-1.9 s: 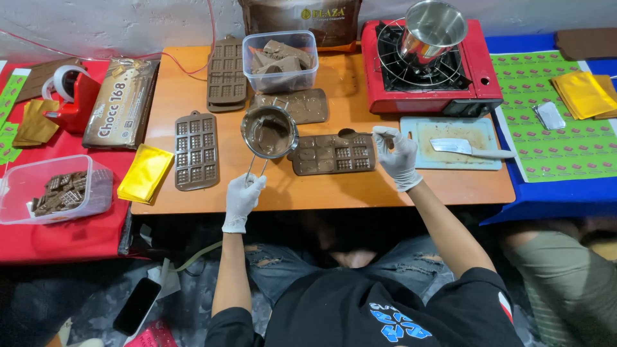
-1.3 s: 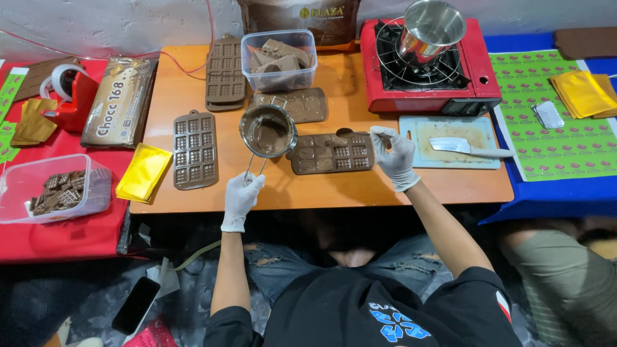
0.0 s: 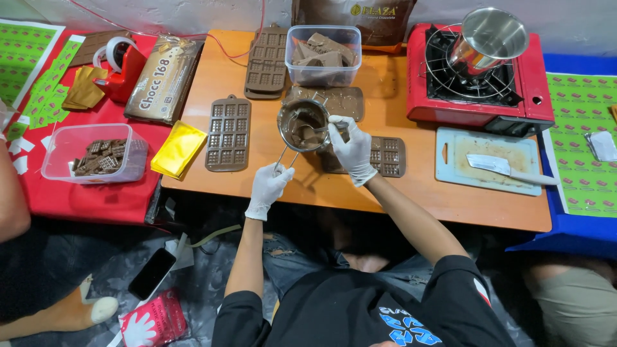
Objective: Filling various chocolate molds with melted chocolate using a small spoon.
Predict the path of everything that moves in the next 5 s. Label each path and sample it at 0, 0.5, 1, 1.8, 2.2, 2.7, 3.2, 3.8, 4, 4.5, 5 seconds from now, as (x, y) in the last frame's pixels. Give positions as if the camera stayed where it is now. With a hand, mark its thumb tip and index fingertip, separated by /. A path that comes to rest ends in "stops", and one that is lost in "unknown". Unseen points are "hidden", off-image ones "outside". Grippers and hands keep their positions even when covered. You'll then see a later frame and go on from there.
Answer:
small metal spoon: (325, 128) (324, 130) (330, 123) (410, 134) (409, 149) (407, 151) (405, 154) (403, 152) (405, 151) (405, 152) (414, 145)
right hand: (330, 125)/(330, 120) (333, 123)/(332, 121) (350, 114)/(350, 111) (434, 128)/(435, 122) (424, 146)/(426, 141) (420, 149)/(420, 144) (417, 151)/(417, 148) (425, 144)/(427, 140) (427, 144)/(428, 139) (427, 145)/(428, 140) (435, 141)/(435, 134)

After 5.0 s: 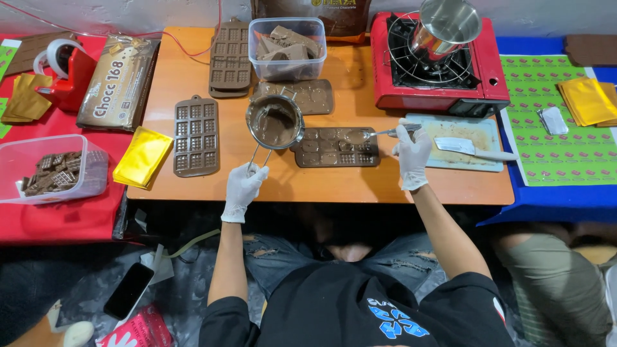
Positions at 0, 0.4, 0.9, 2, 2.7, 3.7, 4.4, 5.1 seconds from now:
small metal spoon: (381, 133) (377, 133) (359, 122) (293, 123) (306, 115) (305, 114) (315, 113) (379, 136)
right hand: (400, 128)/(400, 121) (394, 128)/(394, 121) (383, 112)/(382, 108) (308, 111)/(307, 107) (324, 104)/(324, 98) (320, 105)/(321, 99) (339, 101)/(338, 96) (394, 130)/(395, 124)

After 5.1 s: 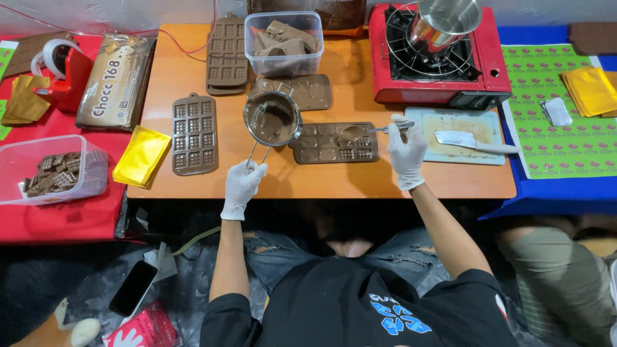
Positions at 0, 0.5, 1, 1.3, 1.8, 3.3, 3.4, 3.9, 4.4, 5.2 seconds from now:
small metal spoon: (377, 130) (370, 136) (373, 134) (369, 137) (371, 134) (376, 146) (375, 148) (372, 147) (373, 147) (380, 138)
right hand: (392, 124)/(393, 117) (383, 131)/(383, 125) (389, 130)/(389, 123) (384, 131)/(383, 124) (384, 128)/(385, 121) (391, 141)/(391, 137) (385, 141)/(385, 136) (385, 141)/(385, 138) (385, 140)/(385, 137) (398, 133)/(398, 127)

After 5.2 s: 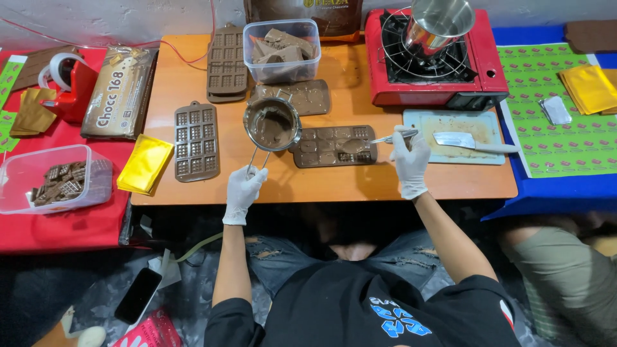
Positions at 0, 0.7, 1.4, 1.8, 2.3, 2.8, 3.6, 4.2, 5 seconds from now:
small metal spoon: (378, 141) (299, 119) (295, 121) (294, 122) (322, 114) (379, 140) (372, 151) (369, 155) (374, 153)
right hand: (395, 136)/(395, 130) (306, 113)/(307, 108) (306, 112)/(304, 109) (314, 108)/(313, 105) (346, 100)/(344, 95) (396, 132)/(396, 125) (384, 150)/(385, 147) (380, 151)/(379, 149) (385, 151)/(385, 148)

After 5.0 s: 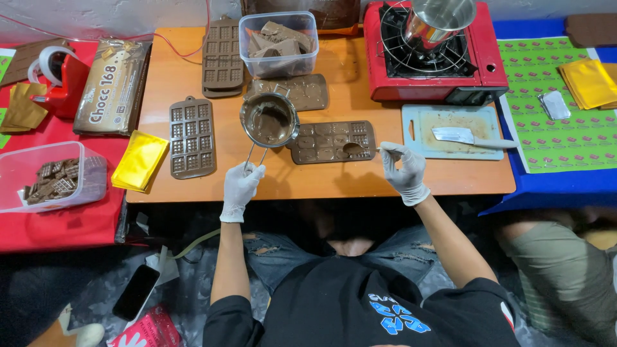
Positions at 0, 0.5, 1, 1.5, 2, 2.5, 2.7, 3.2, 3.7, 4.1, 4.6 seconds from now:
right hand: (383, 146)/(383, 144) (386, 144)/(386, 142) (376, 145)/(375, 144) (374, 145)/(373, 143) (375, 148)/(374, 146) (378, 147)/(378, 145) (377, 146)/(377, 144) (380, 142)/(379, 141) (378, 145)/(374, 143) (381, 145)/(378, 144) (376, 143)/(371, 141)

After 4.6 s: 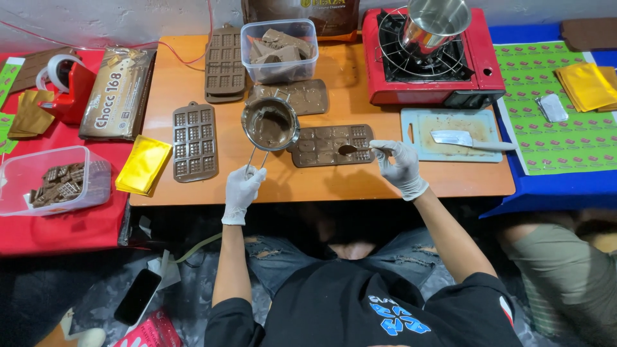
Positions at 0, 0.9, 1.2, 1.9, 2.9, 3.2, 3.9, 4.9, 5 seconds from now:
small metal spoon: (367, 148) (373, 147) (377, 135) (370, 135) (375, 131) (380, 127) stops
right hand: (374, 144)/(370, 142) (386, 139)/(387, 134) (395, 127)/(396, 122) (388, 126)/(391, 121) (394, 124)/(396, 119) (399, 119)/(400, 114) (395, 125)/(396, 121) (399, 121)/(401, 117) (399, 121)/(400, 118)

